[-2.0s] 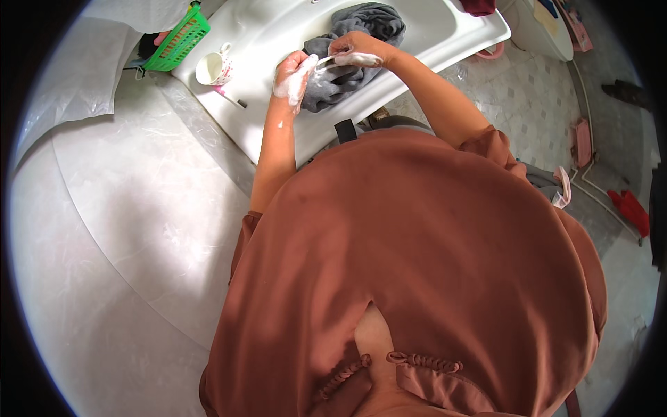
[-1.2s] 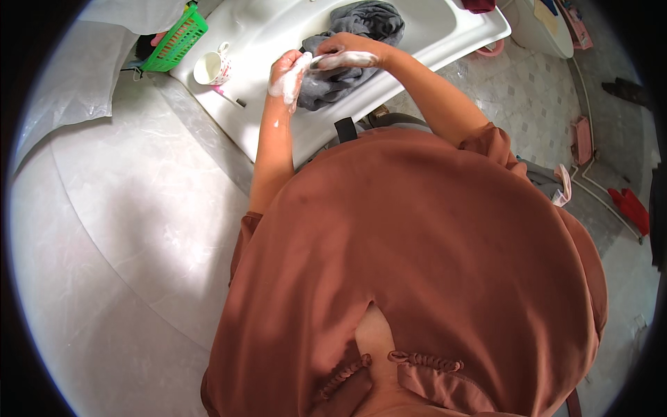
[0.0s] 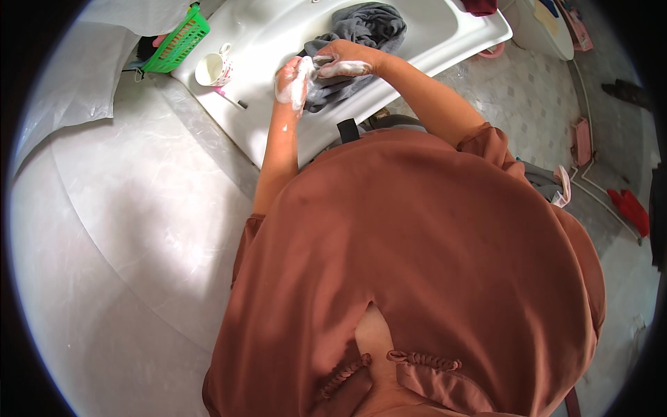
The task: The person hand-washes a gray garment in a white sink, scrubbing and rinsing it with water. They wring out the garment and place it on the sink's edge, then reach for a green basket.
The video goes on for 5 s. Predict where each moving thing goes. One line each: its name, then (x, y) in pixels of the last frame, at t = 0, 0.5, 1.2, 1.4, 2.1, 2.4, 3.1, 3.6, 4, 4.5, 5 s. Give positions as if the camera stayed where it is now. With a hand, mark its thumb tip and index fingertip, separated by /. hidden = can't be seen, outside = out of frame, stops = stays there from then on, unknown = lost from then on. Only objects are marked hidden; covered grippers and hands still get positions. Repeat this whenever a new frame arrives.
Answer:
gray garment: (354, 54) (352, 53) (352, 52) (349, 53) (347, 53) (348, 54) (348, 55) (346, 54) (345, 61) stops
right hand: (323, 75)/(322, 70) (331, 72)/(332, 67) (323, 73)/(321, 66) (335, 64)/(334, 59) (335, 64)/(338, 58) (337, 63)/(339, 56) (328, 64)/(329, 59) (331, 62)/(333, 62) (328, 61)/(332, 60) (340, 56)/(336, 59) (327, 45)/(327, 48)

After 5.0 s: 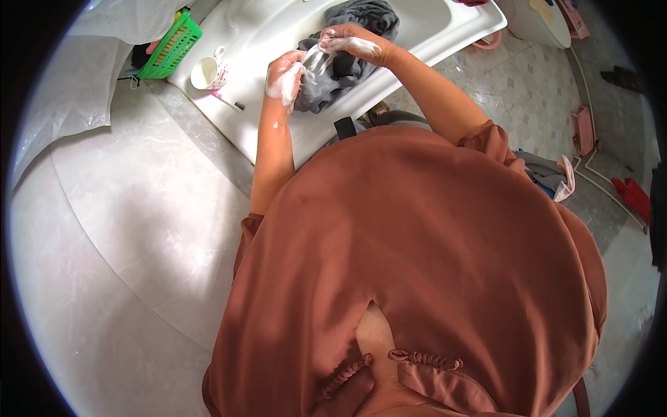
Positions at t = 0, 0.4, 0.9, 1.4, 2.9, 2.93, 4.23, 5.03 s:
gray garment: (342, 63) (342, 63) (340, 60) (350, 41) (356, 36) (360, 35) (350, 37) (358, 36)
left hand: (304, 66)/(314, 56) (305, 61)/(311, 57) (297, 57)/(302, 55) (281, 57)/(296, 52) (275, 62)/(290, 55) (275, 62)/(290, 55) (279, 59)/(294, 52) (282, 57)/(298, 50)
right hand: (322, 47)/(322, 50) (320, 47)/(322, 50) (319, 34)/(315, 35) (279, 74)/(285, 71) (273, 59)/(296, 57) (274, 55)/(296, 53) (274, 65)/(288, 62) (279, 51)/(290, 50)

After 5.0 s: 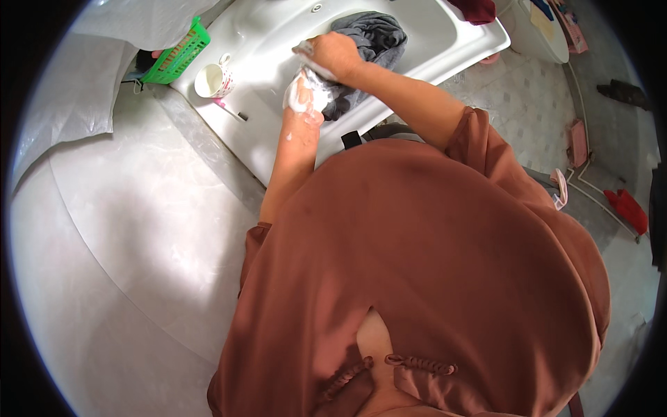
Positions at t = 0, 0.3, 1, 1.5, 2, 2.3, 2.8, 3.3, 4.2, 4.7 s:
gray garment: (366, 52) (367, 53) (347, 70) (346, 70) (366, 54) (367, 55) (345, 72) (354, 63) (349, 66) (364, 56)
left hand: (289, 69)/(305, 63) (289, 69)/(306, 63) (298, 58)/(317, 52) (312, 72)/(311, 61) (291, 64)/(305, 55) (300, 61)/(312, 54) (290, 69)/(305, 55) (303, 65)/(306, 57) (283, 57)/(291, 56) (297, 63)/(309, 60)
right hand: (287, 64)/(298, 63) (293, 62)/(308, 63) (306, 38)/(313, 49) (319, 46)/(323, 50) (292, 62)/(305, 64) (298, 59)/(309, 62) (317, 44)/(325, 52) (319, 68)/(321, 66) (310, 67)/(314, 66) (302, 69)/(312, 62)

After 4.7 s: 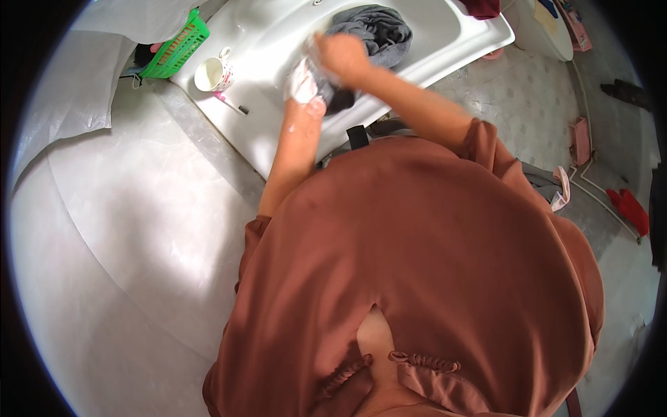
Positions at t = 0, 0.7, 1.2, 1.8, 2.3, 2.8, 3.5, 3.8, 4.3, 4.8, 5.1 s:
gray garment: (365, 49) (343, 66) (343, 69) (335, 67) (342, 59) (342, 62) (342, 65) (340, 61) (338, 65) (335, 60) (339, 56)
left hand: (298, 57)/(309, 53) (286, 50)/(296, 52) (291, 62)/(292, 52) (265, 64)/(259, 62) (321, 64)/(304, 50) (323, 63)/(323, 61) (302, 59)/(315, 54) (304, 61)/(317, 56) (298, 58)/(307, 56) (320, 71)/(309, 70) (347, 86)/(324, 70)
right hand: (302, 63)/(313, 55) (326, 46)/(323, 50) (339, 60)/(328, 52) (346, 18)/(343, 17) (363, 73)/(362, 64) (355, 54)/(351, 53) (303, 55)/(317, 55) (302, 56)/(314, 53) (326, 35)/(327, 44) (343, 82)/(341, 50) (356, 62)/(355, 53)

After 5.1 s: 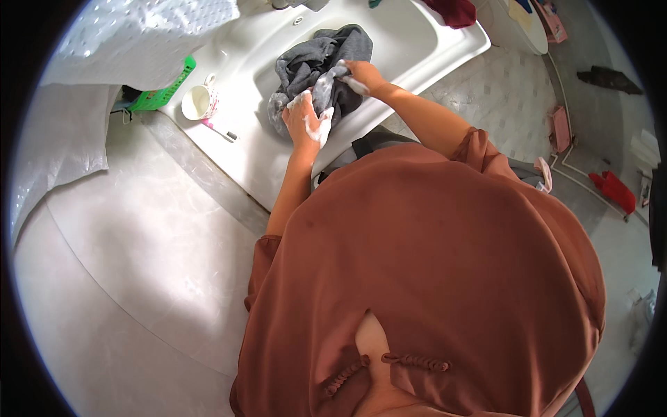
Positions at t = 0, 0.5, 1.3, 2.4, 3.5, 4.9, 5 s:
gray garment: (322, 75) (326, 82) (337, 54) (323, 73) (326, 65) (337, 62) (337, 45)
left hand: (332, 105)/(309, 91) (295, 96)/(284, 95) (289, 56)/(284, 47) (299, 51)/(284, 55) (334, 62)/(313, 60) (303, 53)/(315, 48) (303, 52)/(317, 47)
right hand: (339, 79)/(336, 70) (361, 78)/(346, 74) (371, 27)/(369, 22) (304, 36)/(315, 34) (319, 44)/(325, 43) (316, 48)/(326, 57) (311, 63)/(322, 70)

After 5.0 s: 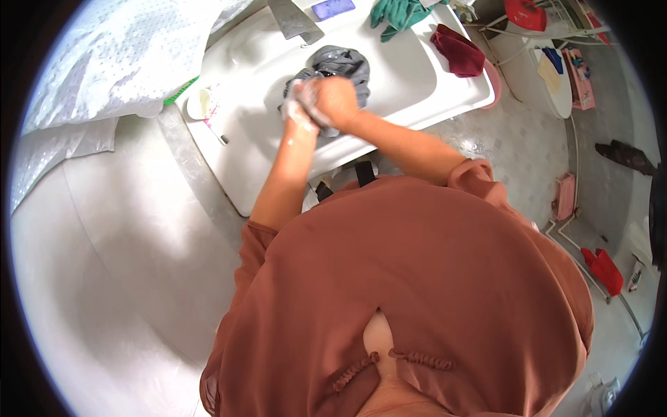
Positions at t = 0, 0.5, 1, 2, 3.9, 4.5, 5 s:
gray garment: (333, 76) (330, 95) (325, 94) (339, 101) (349, 83) (350, 84) (343, 89)
left hand: (302, 76)/(316, 74) (290, 92)/(297, 88) (271, 93)/(283, 89) (271, 111)/(271, 109) (344, 102)/(354, 99) (345, 109)/(342, 108) (351, 107)/(353, 105)
right hand: (300, 91)/(312, 98) (347, 81)/(350, 86) (352, 94)/(352, 90) (394, 105)/(391, 101) (323, 100)/(330, 100) (323, 95)/(331, 96) (330, 83)/(338, 90)

